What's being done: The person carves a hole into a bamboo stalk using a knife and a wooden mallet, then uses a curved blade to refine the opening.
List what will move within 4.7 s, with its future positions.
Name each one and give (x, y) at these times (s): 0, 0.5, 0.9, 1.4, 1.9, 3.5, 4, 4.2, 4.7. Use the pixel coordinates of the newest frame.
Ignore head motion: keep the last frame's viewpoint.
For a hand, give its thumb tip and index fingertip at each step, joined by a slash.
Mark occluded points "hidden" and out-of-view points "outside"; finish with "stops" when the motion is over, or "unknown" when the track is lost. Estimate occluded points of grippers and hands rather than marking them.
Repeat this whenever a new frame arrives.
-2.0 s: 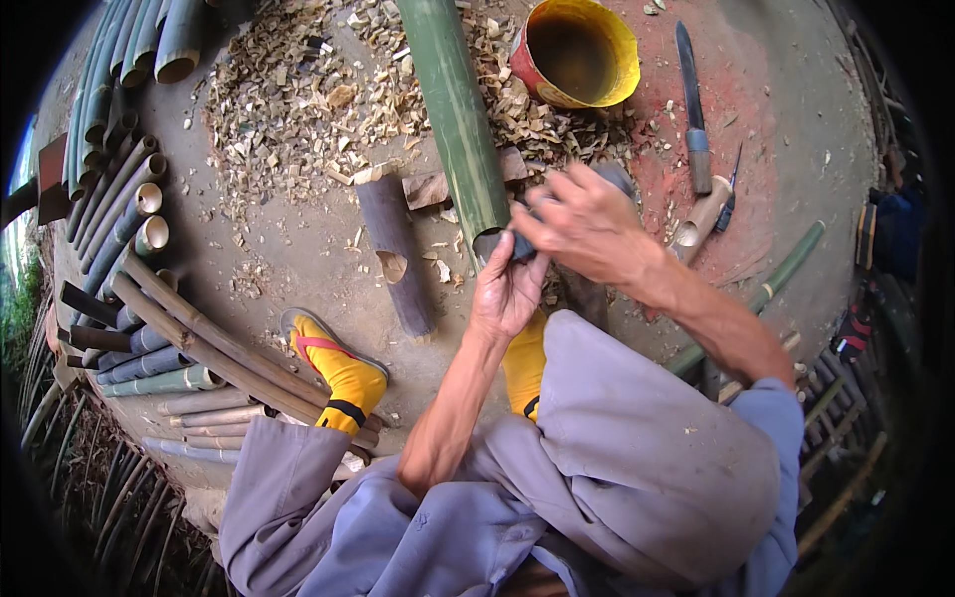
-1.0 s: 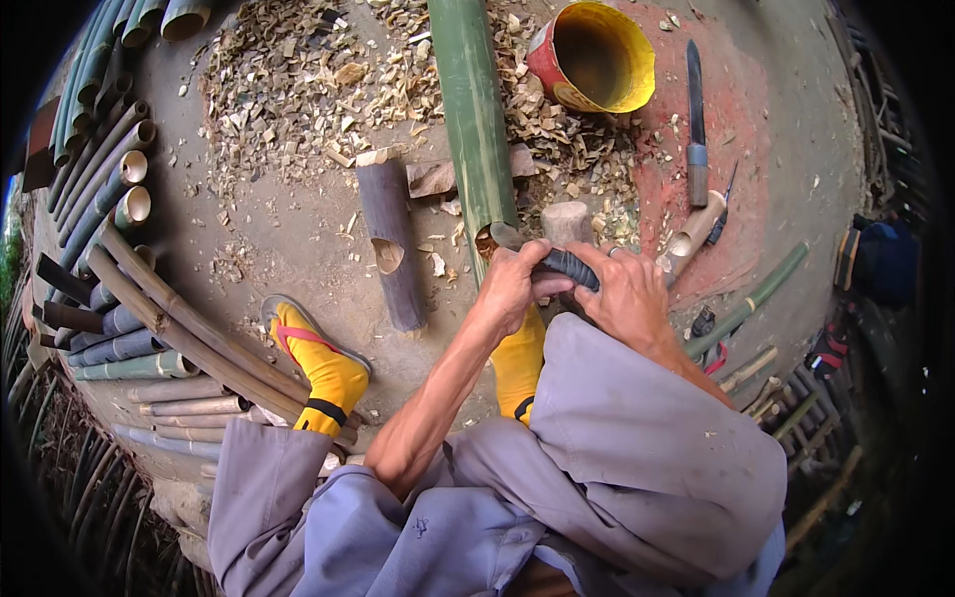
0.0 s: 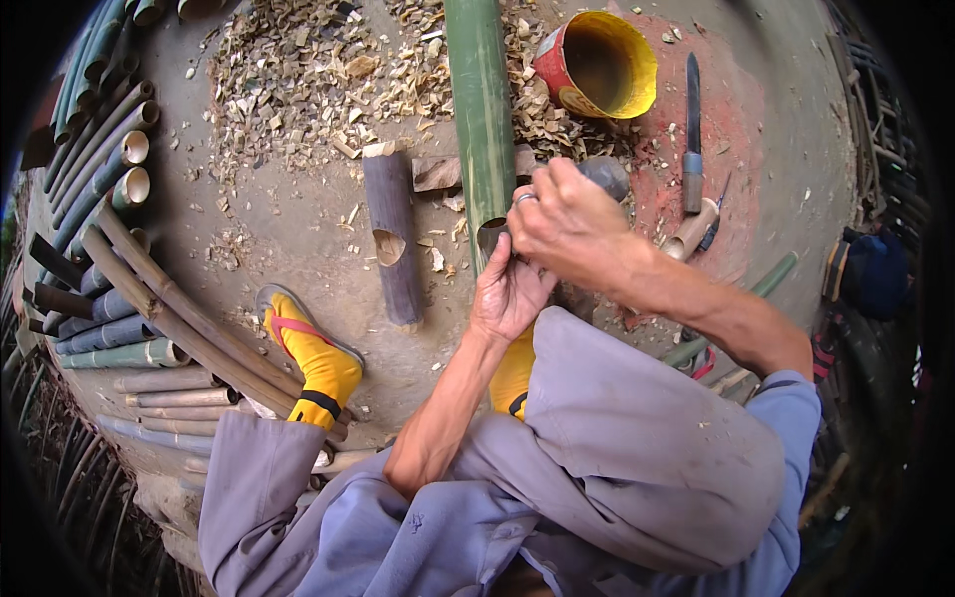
curved knife with black wrapped handle: (594, 182) (516, 246) (418, 295) (402, 229) (399, 259) (403, 273) (451, 229) (446, 221) (459, 212)
wooden mallet: (579, 301) (579, 301) (579, 301) (579, 301) (579, 301) (579, 301) (563, 258) (580, 263) (541, 200)
left hand: (505, 238)/(536, 220) (499, 308)/(488, 271) (417, 325)/(398, 303) (381, 245)/(379, 221) (379, 280)/(373, 257) (393, 249)/(378, 233) (456, 193)/(436, 191) (466, 184)/(443, 184) (506, 177)/(477, 141)
right hand: (550, 234)/(547, 219) (530, 301)/(512, 250) (437, 298)/(407, 288) (441, 244)/(412, 203) (429, 273)/(416, 244) (523, 277)/(548, 223) (552, 308)/(596, 256) (574, 320)/(613, 252) (596, 238)/(528, 140)

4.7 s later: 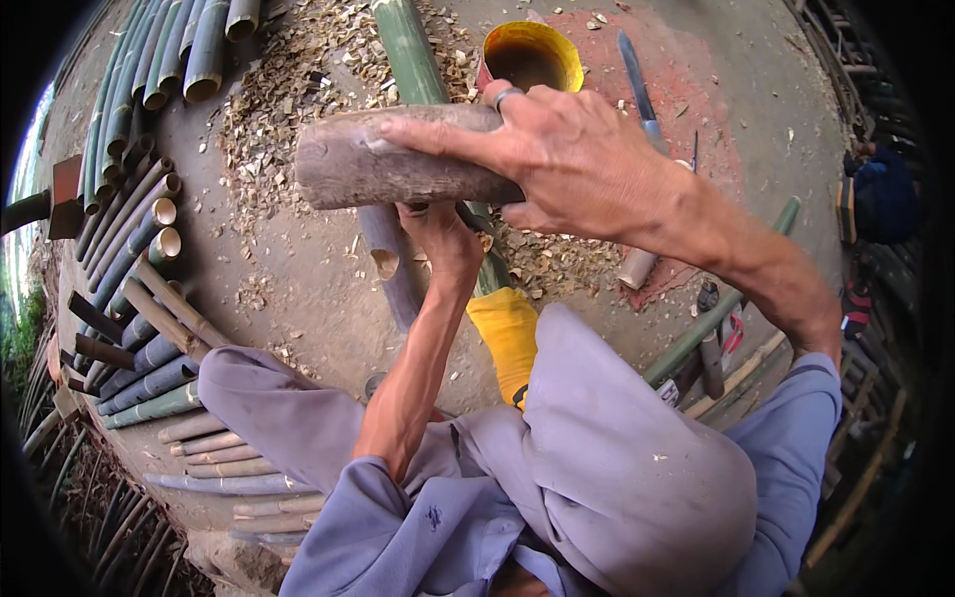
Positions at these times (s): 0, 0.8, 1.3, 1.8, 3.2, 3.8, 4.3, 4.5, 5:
curved knife with black wrapped handle: (422, 213) (415, 204) (470, 301) (474, 302) (514, 277) (500, 269) (671, 274) (656, 281) (649, 293)
wooden mallet: (418, 155) (471, 139) (567, 259) stops
short dark bamboo tube with a hole: (389, 263) (389, 263) (389, 263) (389, 263) (389, 263) (389, 263) (384, 260) (389, 257) (428, 219)
left hand: (452, 175)/(424, 154) (437, 183)/(414, 177) (498, 313)/(444, 288) (474, 351)/(455, 321) (511, 256)/(516, 255) (498, 250)/(507, 262) (394, 243)/(358, 234) (388, 240)/(375, 228) (427, 175)/(428, 160)
right hand: (510, 189)/(399, 121) (543, 220)/(522, 113) (500, 287)/(481, 286) (452, 302)/(471, 295) (521, 295)/(509, 268) (507, 289)/(506, 266) (657, 281)/(672, 278) (644, 285)/(662, 278) (470, 322)/(471, 272)

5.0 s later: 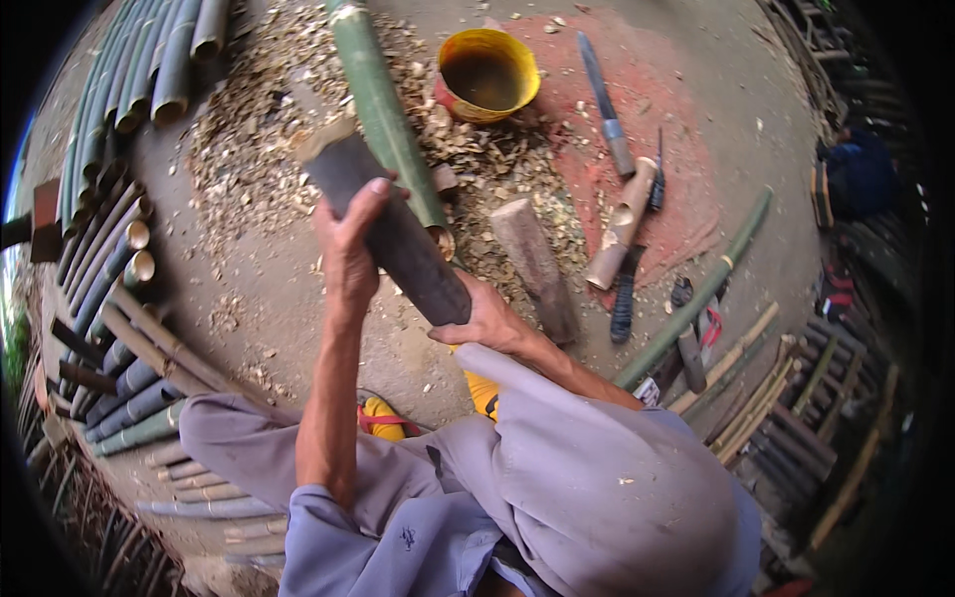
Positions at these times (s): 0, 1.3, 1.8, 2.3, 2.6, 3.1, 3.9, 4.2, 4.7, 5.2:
curved knife with black wrapped handle: (624, 296) (624, 296) (624, 292) (624, 289) (624, 283) (626, 279) stops
short dark bamboo tube with a hole: (391, 231) (414, 262) (452, 256) (421, 274) (431, 280) (443, 266) (441, 280) (439, 272) (441, 262) (441, 255)
left hand: (383, 186)/(387, 172) (500, 252)/(462, 219) (346, 272)/(342, 224) (410, 280)/(423, 221) (438, 271)/(453, 234) (444, 258)/(458, 224) (433, 270)/(454, 235) (430, 265)/(452, 229) (429, 253)/(454, 218) (454, 258)/(463, 216)
right hand: (435, 332)/(436, 283) (393, 248)/(366, 193) (592, 217)/(600, 194) (610, 301)/(629, 291) (612, 299)/(634, 286) (612, 292)/(634, 283) stops

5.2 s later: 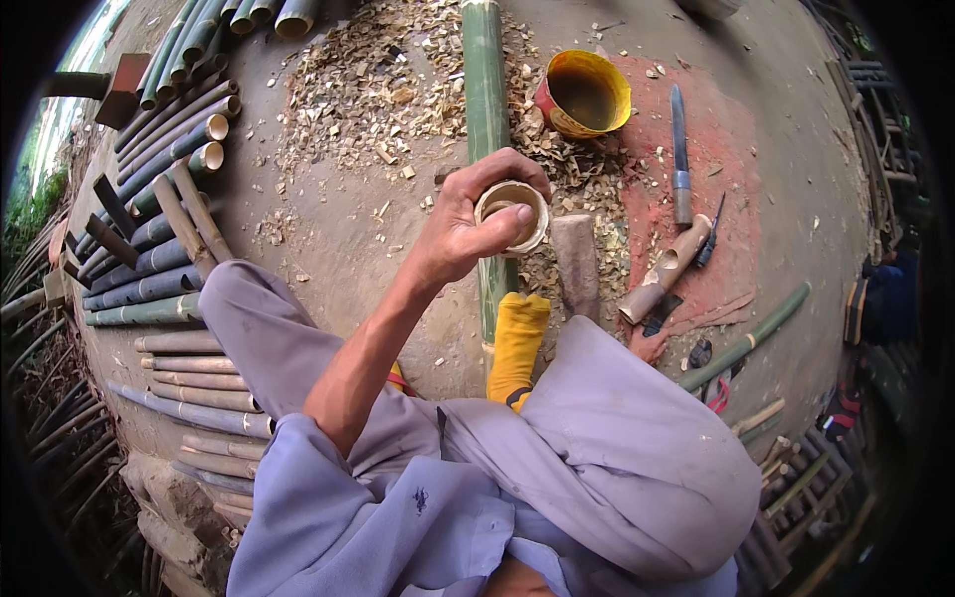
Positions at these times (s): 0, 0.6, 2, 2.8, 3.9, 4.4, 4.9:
curved knife with black wrapped handle: (658, 319) (659, 318) (651, 324) (653, 324) (658, 352) (620, 131) (490, 186)
short dark bamboo tube with a hole: (510, 216) (513, 217) (483, 240) (483, 240) (497, 232) (371, 194) (353, 141)
left hand: (527, 214)/(540, 188) (543, 223)/(549, 197) (476, 276)/(491, 292) (481, 276)/(491, 286) (536, 261)/(506, 203) (388, 156)/(334, 141) (472, 246)/(456, 213)
right hand: (640, 325)/(660, 329) (641, 325)/(660, 329) (638, 329)/(658, 332) (639, 329)/(660, 332) (648, 348)/(660, 349) (617, 139)/(627, 132) (533, 166)/(542, 135)

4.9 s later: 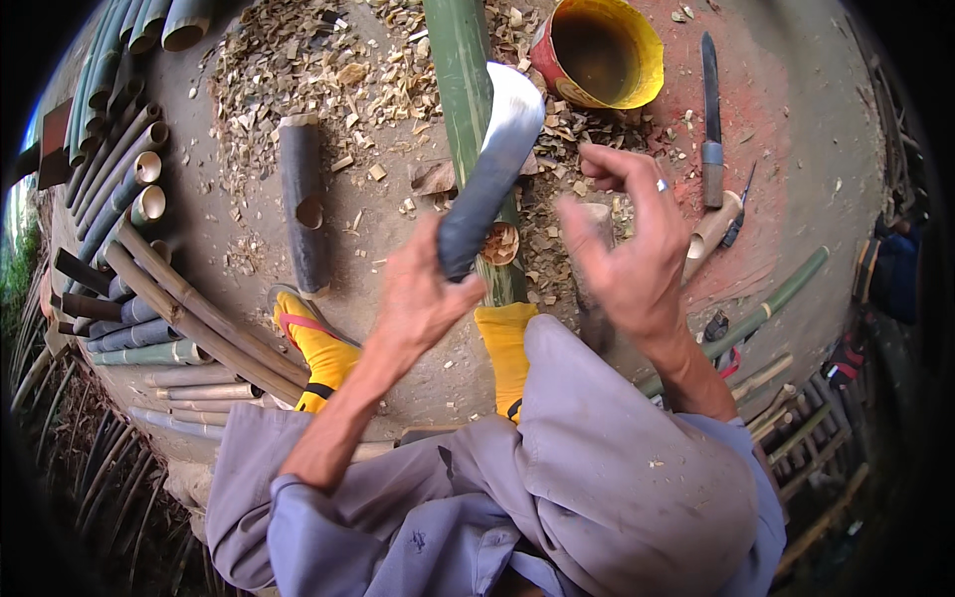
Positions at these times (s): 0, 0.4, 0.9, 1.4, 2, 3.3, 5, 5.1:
curved knife with black wrapped handle: (486, 179) (410, 282) (412, 320) (498, 361) (412, 245) (456, 221) (527, 303) (533, 302)
left hand: (473, 285)/(448, 238) (368, 292)/(366, 261) (407, 343)/(397, 319) (507, 376)/(489, 356) (384, 248)/(383, 228) (410, 203)/(411, 199) (527, 282)/(537, 301) (535, 281)/(545, 298)
right hand: (553, 213)/(566, 163) (410, 304)/(402, 261) (431, 320)/(420, 305) (503, 349)/(499, 344) (442, 257)/(414, 213) (451, 233)/(456, 183) (534, 335)/(532, 297) (545, 331)/(543, 292)

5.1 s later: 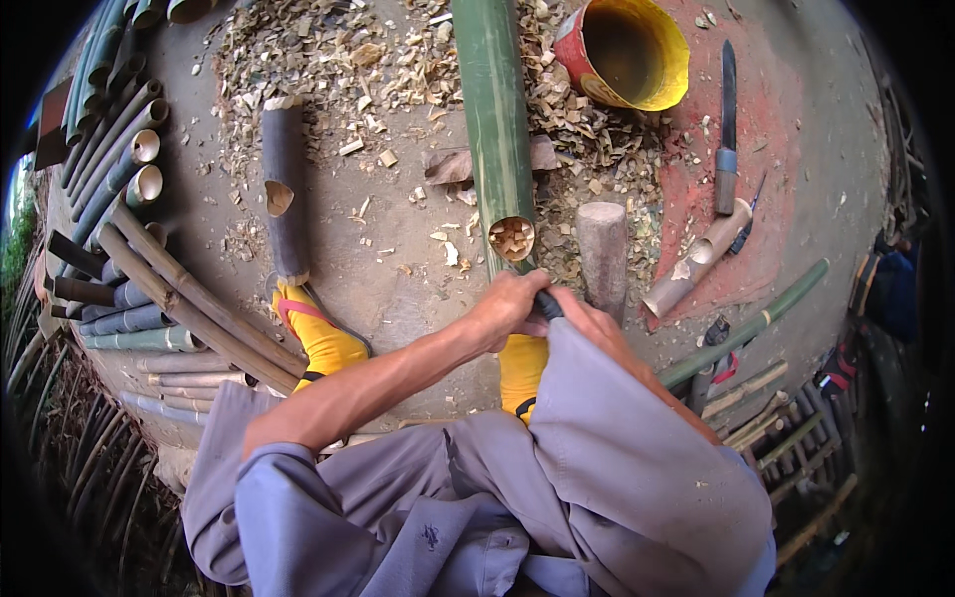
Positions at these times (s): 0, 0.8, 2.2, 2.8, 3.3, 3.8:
curved knife with black wrapped handle: (542, 298) (593, 266) (560, 300) (549, 267) (564, 256) (532, 287)
left hand: (544, 277)/(552, 295) (515, 276)/(509, 262) (525, 263)/(510, 234) (511, 257)/(503, 234) (538, 292)/(525, 253) (531, 288)/(515, 248)
right hand: (553, 328)/(552, 289) (595, 266)/(591, 240) (551, 306)/(548, 298) (547, 293)/(539, 266) (594, 262)/(561, 245) (536, 311)/(534, 285)

